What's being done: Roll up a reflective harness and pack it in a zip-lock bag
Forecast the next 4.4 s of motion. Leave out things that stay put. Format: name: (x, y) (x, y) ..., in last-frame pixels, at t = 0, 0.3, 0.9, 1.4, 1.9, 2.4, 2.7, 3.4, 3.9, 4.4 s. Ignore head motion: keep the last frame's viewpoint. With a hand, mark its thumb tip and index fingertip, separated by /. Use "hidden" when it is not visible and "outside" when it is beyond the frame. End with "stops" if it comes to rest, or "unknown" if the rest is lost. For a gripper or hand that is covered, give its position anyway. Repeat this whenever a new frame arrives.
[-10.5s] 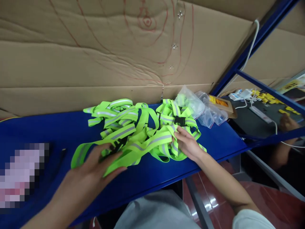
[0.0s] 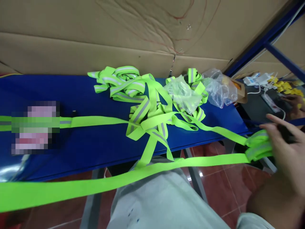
neon green reflective harness: (191, 159) (153, 137) (149, 130) (150, 132) (150, 131) (143, 109) (142, 100) (135, 101) (135, 95) (135, 90)
right hand: (256, 125)/(259, 113) (189, 115)/(180, 91) (161, 100)/(147, 84) (158, 104)/(147, 88) (156, 106)/(144, 81) (143, 71)/(132, 12) (146, 57)/(139, 55) (168, 48)/(134, 46) (157, 54)/(145, 51) (135, 40)/(134, 47)

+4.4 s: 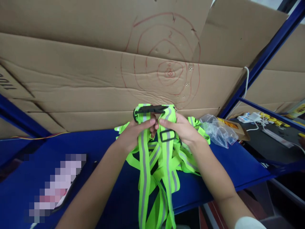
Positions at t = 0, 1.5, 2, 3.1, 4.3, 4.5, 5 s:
neon green reflective harness: (156, 146) (153, 157) (166, 155) (163, 156) (146, 146) (152, 143) (158, 141)
left hand: (157, 119)/(155, 122) (169, 137)/(166, 124) (177, 148)/(180, 139) (170, 148)/(172, 136) (157, 121)/(156, 117) (162, 131)/(161, 122) (171, 133)/(175, 135)
right hand: (159, 124)/(157, 122) (161, 132)/(161, 124) (171, 124)/(167, 117) (159, 132)/(162, 126) (155, 125)/(149, 117) (159, 126)/(156, 115) (160, 114)/(164, 113)

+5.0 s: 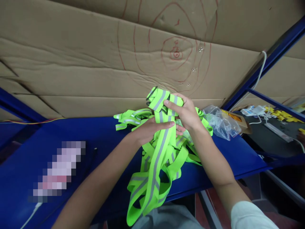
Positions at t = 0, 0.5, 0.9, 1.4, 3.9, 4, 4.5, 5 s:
neon green reflective harness: (162, 130) (160, 127) (159, 120) (155, 125) (151, 101) (156, 104) (162, 104) (146, 113)
left hand: (176, 123)/(180, 125) (155, 99)/(173, 112) (168, 112)/(167, 107) (158, 101)/(165, 103) (162, 107)/(164, 102) (165, 116)/(165, 107) (169, 115)/(166, 110) unknown
right hand: (165, 101)/(169, 101) (172, 105)/(164, 103) (169, 104)/(167, 90) (167, 113)/(152, 106) (164, 117)/(149, 101) (167, 119)/(160, 92) (163, 107)/(166, 95) (160, 113)/(144, 108)

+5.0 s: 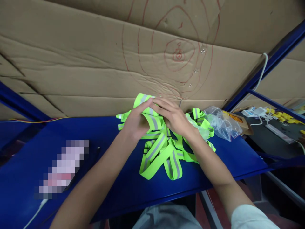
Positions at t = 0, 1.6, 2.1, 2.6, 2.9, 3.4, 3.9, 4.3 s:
neon green reflective harness: (149, 113) (138, 131) (141, 135) (145, 139) (150, 138) (134, 124) (141, 129) (147, 134)
clear zip-lock bag: (200, 129) (200, 129) (200, 129) (200, 129) (200, 129) (200, 129) (200, 129) (167, 121)
right hand: (163, 114)/(147, 108) (140, 117)/(132, 113) (78, 177)/(71, 170) (143, 134)/(139, 120) (185, 126)/(184, 121) (211, 115)/(208, 114) (204, 138)/(200, 134) (173, 133)/(171, 130)

